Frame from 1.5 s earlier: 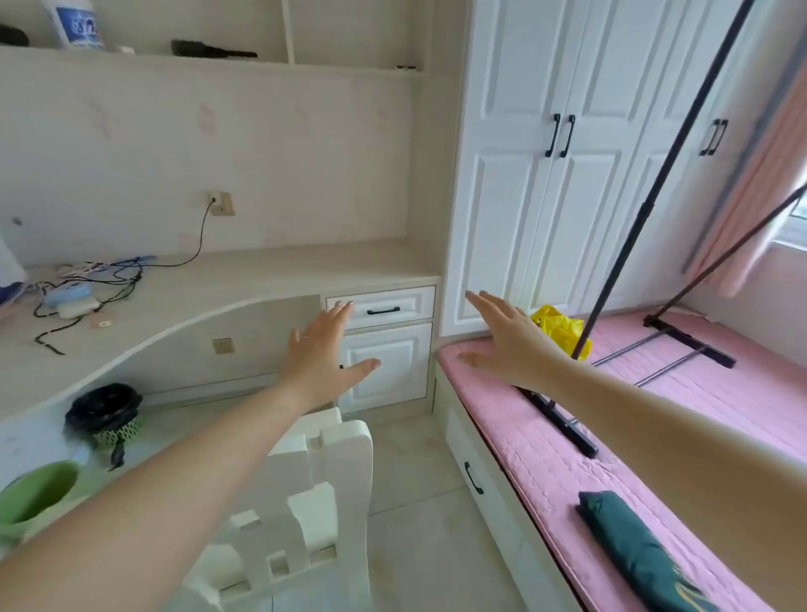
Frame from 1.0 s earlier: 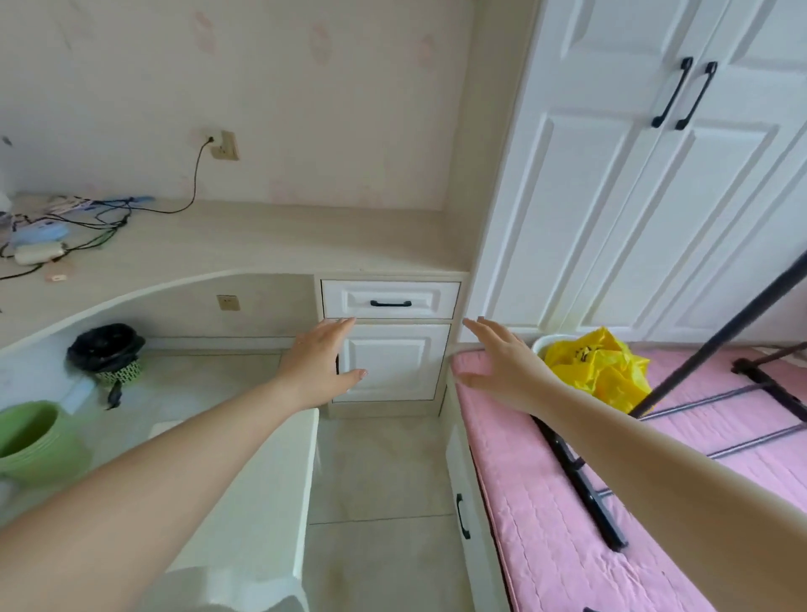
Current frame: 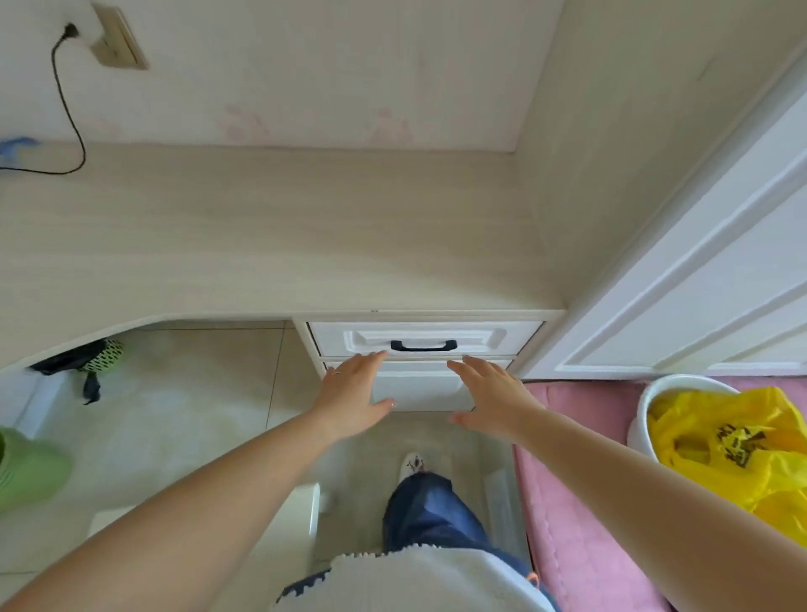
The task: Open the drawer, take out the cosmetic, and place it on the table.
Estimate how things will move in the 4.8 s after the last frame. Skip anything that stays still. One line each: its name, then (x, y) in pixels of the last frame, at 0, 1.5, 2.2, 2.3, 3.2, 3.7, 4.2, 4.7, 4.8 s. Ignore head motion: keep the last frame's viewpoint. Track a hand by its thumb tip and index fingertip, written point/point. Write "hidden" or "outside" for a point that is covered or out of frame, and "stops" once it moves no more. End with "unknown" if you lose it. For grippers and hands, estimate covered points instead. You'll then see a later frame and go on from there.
white drawer with black handle: (424, 338) (419, 339) (418, 390) (418, 396) (401, 399) (387, 436) (397, 449) (397, 439) (397, 439)
light blue cosmetic bottle: hidden hidden (305, 439) (305, 439) (305, 439) (305, 439) (305, 439) (391, 424) (392, 421)
left hand: (394, 397)/(383, 346) (395, 386)/(410, 359) (391, 466)/(411, 436) (389, 477)/(412, 450) (384, 436)/(402, 406) (374, 487)/(388, 474) (388, 475)/(403, 455) (415, 421)/(429, 394) (414, 419)/(427, 396)
right hand: (448, 414)/(449, 354) (415, 387)/(423, 355) (422, 474)/(427, 434) (422, 481)/(428, 442) (393, 448)/(414, 410) (394, 481)/(416, 453) (393, 495)/(415, 461) (463, 420)/(476, 400) (468, 424)/(482, 405)

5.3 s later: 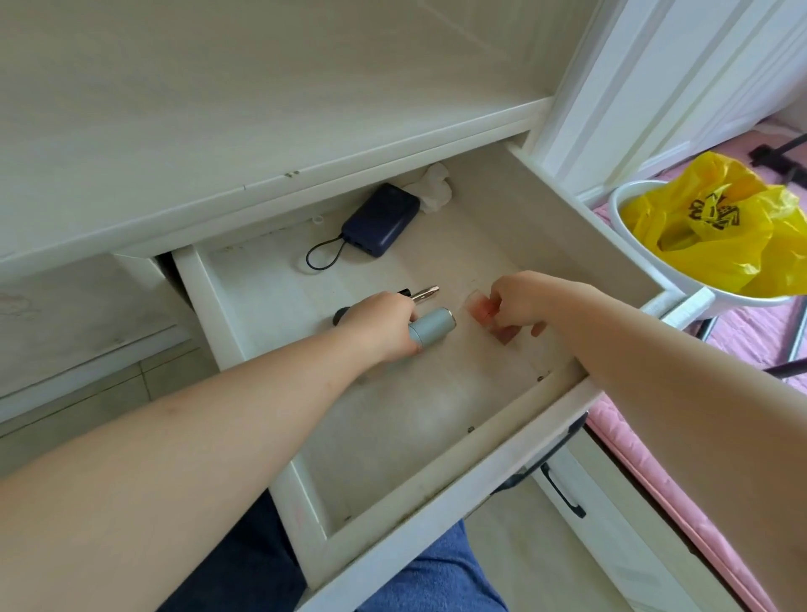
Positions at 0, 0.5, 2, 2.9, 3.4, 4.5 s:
light blue cosmetic bottle: (425, 329) (386, 261) outside outside outside outside
pink lip gloss tube: (489, 315) (468, 253) outside outside outside outside
left hand: (417, 336)/(411, 329) (399, 272)/(392, 237) outside outside outside (383, 294)/(379, 272)
right hand: (495, 325)/(503, 324) (476, 265)/(464, 248) outside outside outside (425, 285)/(409, 266)

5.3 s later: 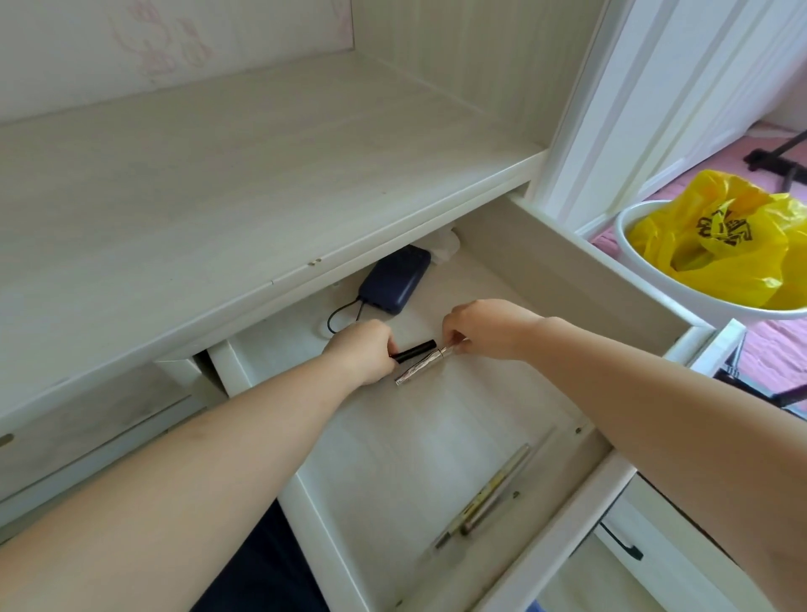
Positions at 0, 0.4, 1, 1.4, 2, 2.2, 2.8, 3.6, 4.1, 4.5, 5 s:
black makeup brush: (406, 355) (370, 342) outside outside outside outside outside outside stops
silver cosmetic pen: (425, 363) (430, 313) (125, 168) outside outside outside outside outside stops
thin yellow makeup brush: (483, 496) (483, 496) (483, 496) (483, 496) (483, 496) (483, 496) (483, 496) (483, 496) (483, 496) (483, 496) (473, 481)
left hand: (394, 358)/(397, 350) (382, 324)/(391, 314) (3, 228)/(17, 198) outside outside outside outside (362, 182)/(378, 175) (495, 418)/(484, 406) (497, 487)/(482, 464) (465, 472)/(457, 468)
right hand: (456, 341)/(446, 338) (477, 322)/(469, 313) (142, 218)/(147, 233) outside outside outside outside (412, 206)/(395, 165) (515, 410)/(492, 406) (543, 443)/(517, 445) (545, 450)/(535, 459)

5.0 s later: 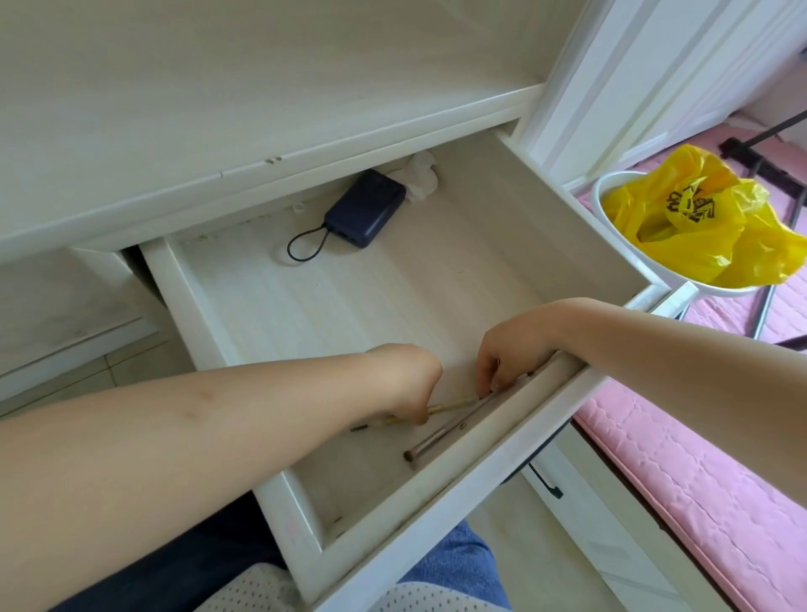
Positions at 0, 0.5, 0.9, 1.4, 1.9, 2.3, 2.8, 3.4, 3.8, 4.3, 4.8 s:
white drawer with black handle: (422, 341) (422, 341) (422, 341) (422, 341) (422, 341) (422, 341) (422, 341) (422, 341) (422, 341) (422, 341) (427, 375)
thin yellow makeup brush: (422, 411) (385, 396) (384, 362) (359, 242) (25, 14) outside (3, 30) outside outside stops
thin pale pink makeup brush: (454, 425) (456, 426) (447, 430) (430, 279) (164, 7) outside (69, 0) outside outside stops
left hand: (416, 407)/(408, 401) (394, 391)/(383, 391) (388, 352)/(391, 360) (368, 231)/(368, 220) outside outside outside outside (111, 17)/outside (487, 383)/(498, 322) (509, 477)/(547, 405)
right hand: (494, 391)/(484, 399) (486, 394)/(481, 402) (481, 390)/(463, 401) (447, 327)/(429, 332) (187, 69)/(173, 61) (61, 24)/(66, 18) (63, 0)/(78, 0) outside (175, 66)/(175, 34) (522, 361)/(506, 326) (558, 409)/(540, 364)

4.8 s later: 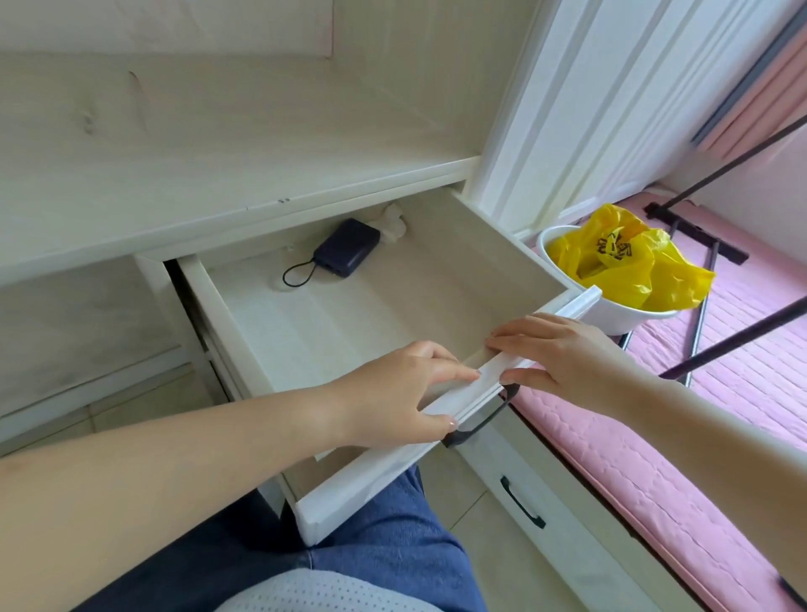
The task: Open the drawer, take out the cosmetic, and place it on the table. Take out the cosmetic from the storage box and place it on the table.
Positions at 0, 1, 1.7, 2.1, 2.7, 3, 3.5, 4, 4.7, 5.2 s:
white drawer with black handle: (397, 347) (365, 302) (345, 267) (339, 254) (329, 260) stops
left hand: (461, 416)/(487, 365) (368, 303)/(386, 251) (315, 254)/(294, 169) (280, 213)/(294, 163) (284, 220)/(298, 167) (243, 209)/(226, 139) (41, 149)/(10, 85) outside unknown
right hand: (498, 372)/(487, 348) (409, 279)/(393, 221) (358, 235)/(349, 170) (358, 227)/(358, 177) (342, 227)/(354, 175) (301, 217)/(311, 155) (73, 158)/(51, 81) outside unknown

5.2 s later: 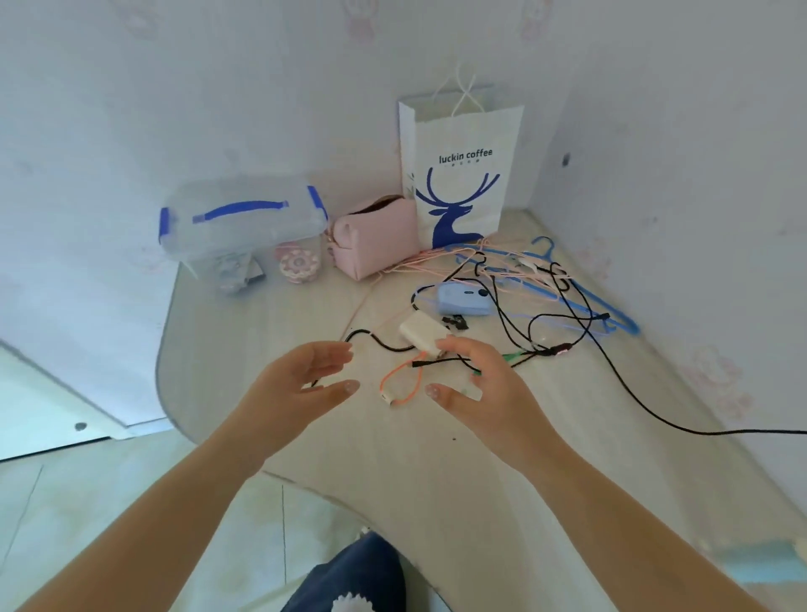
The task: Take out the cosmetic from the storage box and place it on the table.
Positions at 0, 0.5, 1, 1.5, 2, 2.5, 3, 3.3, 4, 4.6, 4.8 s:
clear storage box with blue handle: (246, 237) (246, 237) (246, 237) (251, 243) (282, 227) (494, 374) outside outside hidden hidden hidden
left hand: (357, 386)/(355, 349) (205, 308)/(200, 286) (170, 228)/(145, 224) (170, 232)/(156, 216) (178, 200)/(171, 168) (386, 334)/(405, 287) (610, 564)/(668, 518) outside unknown
right hand: (424, 386)/(431, 340) (303, 298)/(303, 266) (277, 209)/(294, 187) (282, 219)/(299, 194) (336, 213)/(358, 186) (608, 443)/(667, 404) outside unknown

